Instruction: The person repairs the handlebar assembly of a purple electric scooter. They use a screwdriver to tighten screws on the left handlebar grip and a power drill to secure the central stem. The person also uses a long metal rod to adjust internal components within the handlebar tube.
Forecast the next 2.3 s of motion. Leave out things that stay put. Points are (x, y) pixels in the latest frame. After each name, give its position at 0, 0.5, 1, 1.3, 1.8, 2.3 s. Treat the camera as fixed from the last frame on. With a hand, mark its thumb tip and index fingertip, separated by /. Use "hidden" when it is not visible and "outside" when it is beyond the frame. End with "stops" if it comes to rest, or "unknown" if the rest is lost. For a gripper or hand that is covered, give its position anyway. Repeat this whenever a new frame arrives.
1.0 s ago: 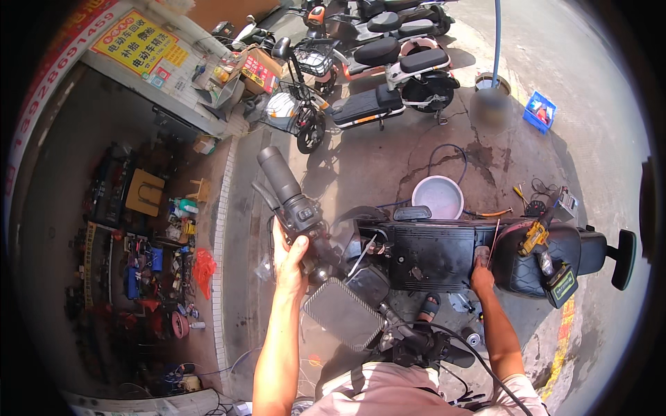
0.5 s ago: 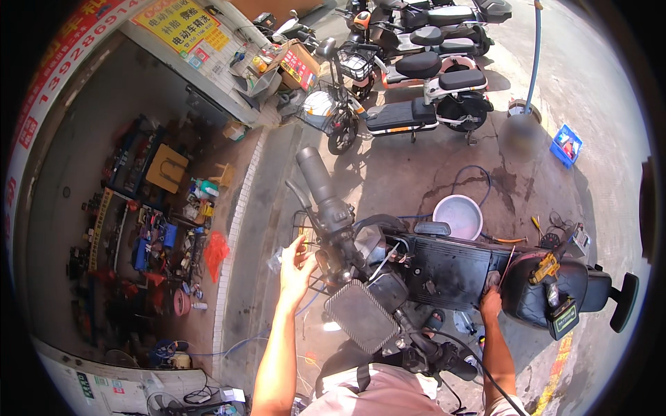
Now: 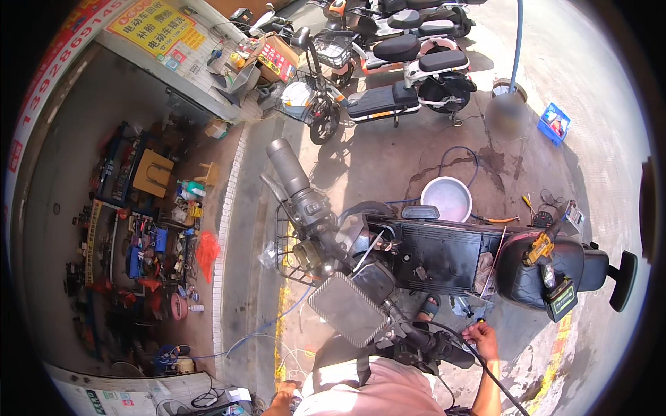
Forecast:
black scooter handlebar assembly: (354, 298) (354, 298) (370, 289) (359, 292) (283, 293) (282, 290)
yellow and black screwdriver: (479, 321) (462, 329) hidden hidden hidden hidden
left hand: (299, 379)/(299, 377) (313, 282)/(311, 271) (351, 253)/(355, 247) (372, 241)/(373, 237) (388, 219)/(393, 210) (376, 255)/(384, 237)
right hand: (472, 326)/(469, 329) (470, 339)/(462, 340) (458, 370)/(455, 368) (432, 386)/(431, 380) (367, 393)/(359, 380) (353, 382)/(366, 383)

